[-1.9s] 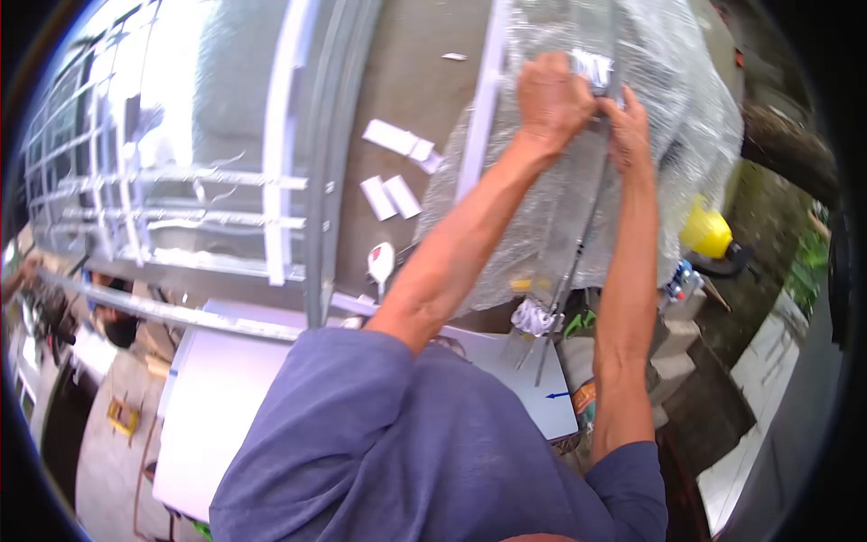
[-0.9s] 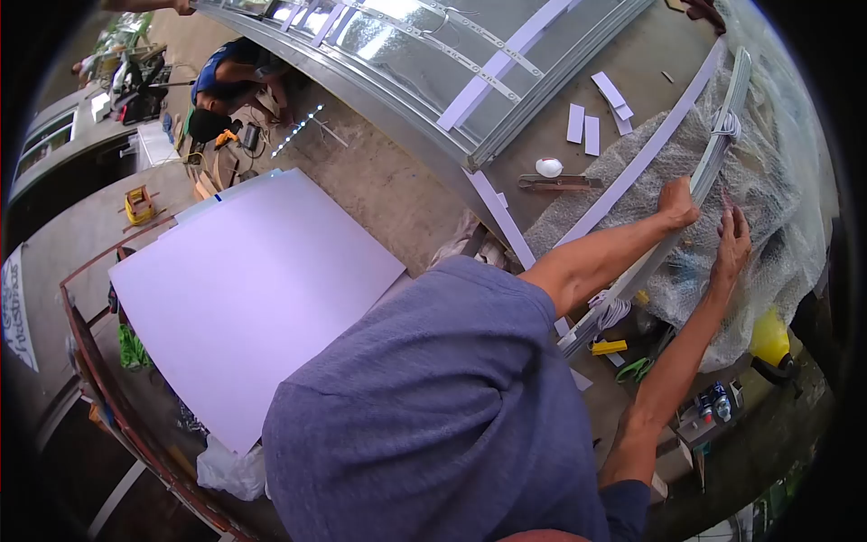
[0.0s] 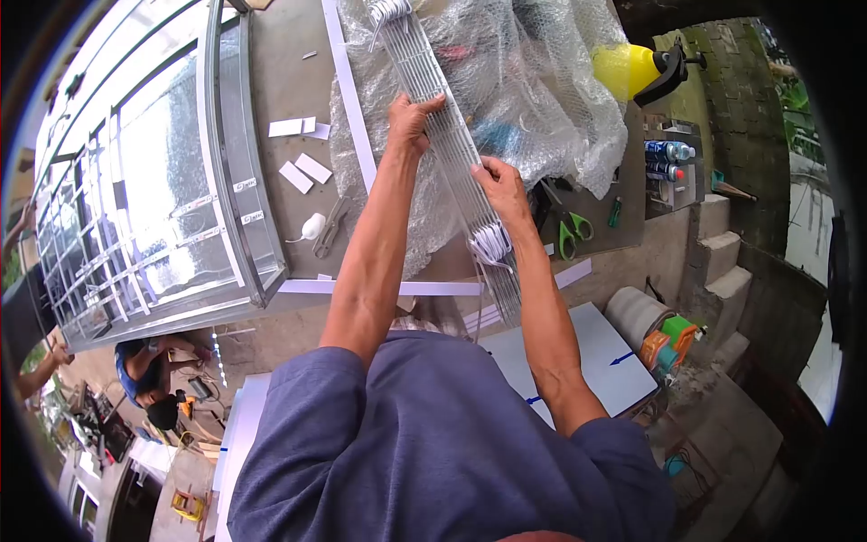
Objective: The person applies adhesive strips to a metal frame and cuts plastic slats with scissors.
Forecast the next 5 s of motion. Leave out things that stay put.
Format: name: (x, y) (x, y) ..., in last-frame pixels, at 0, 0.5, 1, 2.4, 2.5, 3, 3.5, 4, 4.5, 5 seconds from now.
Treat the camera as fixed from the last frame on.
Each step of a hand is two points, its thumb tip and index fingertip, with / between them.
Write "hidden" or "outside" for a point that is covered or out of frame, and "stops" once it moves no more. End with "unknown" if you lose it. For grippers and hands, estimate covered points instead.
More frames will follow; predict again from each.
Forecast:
bundle of LED strips with white wires: (451, 138) (448, 138) (450, 133) (440, 114) (440, 113) (476, 109) (481, 108) (479, 126) (486, 122) (486, 122)
pair of wired LED strips: hidden hidden (430, 166) (414, 123) (414, 120) (388, 124) (383, 119) (384, 128) (391, 140) (388, 117)
left hand: (444, 98)/(435, 90) (422, 95)/(420, 104) (416, 113)/(412, 112) (395, 50)/(388, 64) (391, 44)/(384, 59) (348, 53)/(349, 60) (336, 50)/(337, 53) (343, 27)/(341, 44) (343, 42)/(338, 52) (355, 55)/(335, 66)
right hand: (471, 167)/(470, 165) (459, 172)/(467, 165) (469, 168)/(475, 159) (408, 67)/(434, 39) (410, 63)/(435, 39) (447, 46)/(474, 28) (448, 44)/(477, 24) (454, 48)/(476, 27) (432, 230)/(431, 225) (450, 269)/(448, 261)

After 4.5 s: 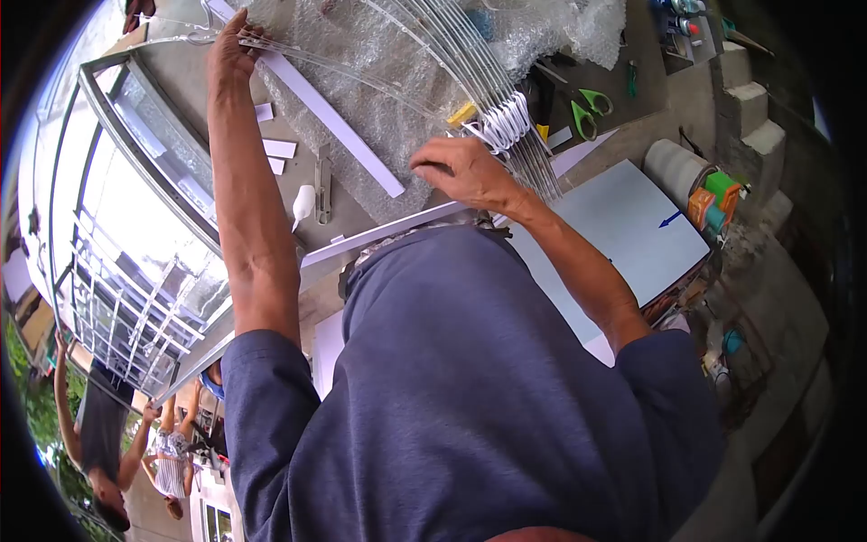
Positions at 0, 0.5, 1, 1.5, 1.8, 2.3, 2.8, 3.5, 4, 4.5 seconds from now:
pair of wired LED strips: (345, 73) (330, 54) (333, 72) (331, 50) (325, 53) (324, 51) (323, 75) (297, 86) stops
green-handled scissors: (583, 104) (583, 104) (583, 105) (578, 105) (581, 109) (589, 117) (517, 83) (263, 24) (248, 13) (249, 7)
left hand: (238, 14)/(240, 24) (255, 20)/(245, 38) (250, 43)/(230, 72) (253, 11)/(207, 51) (250, 22)/(207, 52) (240, 37)/(211, 57) (235, 38)/(216, 54) (215, 45)/(210, 47) (220, 46)/(216, 47) (225, 45)/(221, 47)
right hand: (417, 171)/(415, 164) (453, 202)/(449, 193) (586, 139)/(596, 118) (586, 129)/(594, 111) (586, 123)/(596, 101) (594, 135)/(597, 123) (524, 103)/(506, 105) (246, 21)/(278, 47) (232, 10)/(258, 36) (237, 6)/(262, 29)

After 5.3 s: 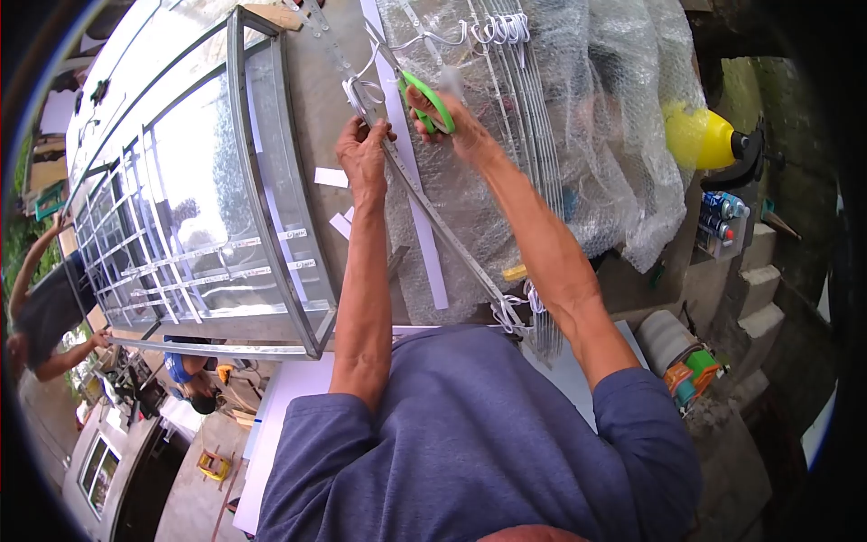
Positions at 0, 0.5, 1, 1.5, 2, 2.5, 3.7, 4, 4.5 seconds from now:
pair of wired LED strips: (420, 198) (422, 200) (430, 195) (438, 210) (445, 250) (451, 267) stops
green-handled scissors: (413, 89) (423, 80) (508, 161) (547, 305) (543, 300) (544, 369) (526, 354) (530, 355) (536, 355)
left hand: (383, 120)/(378, 113) (377, 122)/(373, 118) (378, 128)/(340, 121) (503, 283)/(470, 297) (488, 300)/(482, 289) (498, 314)/(483, 294) (502, 323)/(490, 300) stops
right hand: (417, 90)/(416, 118) (414, 87)/(419, 108) (502, 191)/(493, 183) (535, 323)/(535, 313) (532, 323)/(538, 310) (548, 385)/(542, 386) (536, 379)/(521, 366) (541, 381)/(523, 366) (535, 376)/(536, 367)

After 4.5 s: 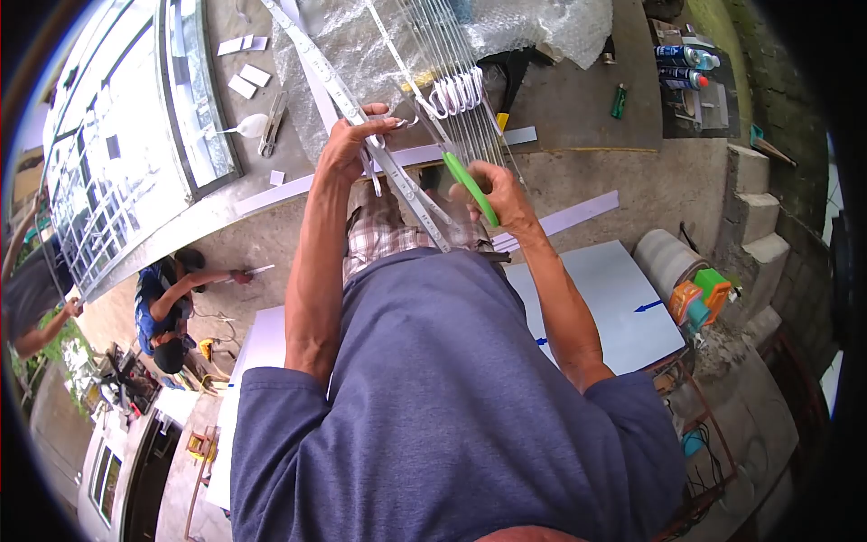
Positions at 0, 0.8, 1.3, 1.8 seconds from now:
pair of wired LED strips: (322, 70) (344, 49) (331, 42) (193, 45)
green-handled scissors: (457, 167) (557, 119) stops
left hand: (390, 120)/(385, 110) (429, 111)/(435, 124) (287, 41)/(337, 31) (125, 56)/(167, 15)
right hand: (455, 185)/(462, 186) (383, 80)/(394, 66) (399, 141)/(402, 141) (362, 301)/(381, 283)

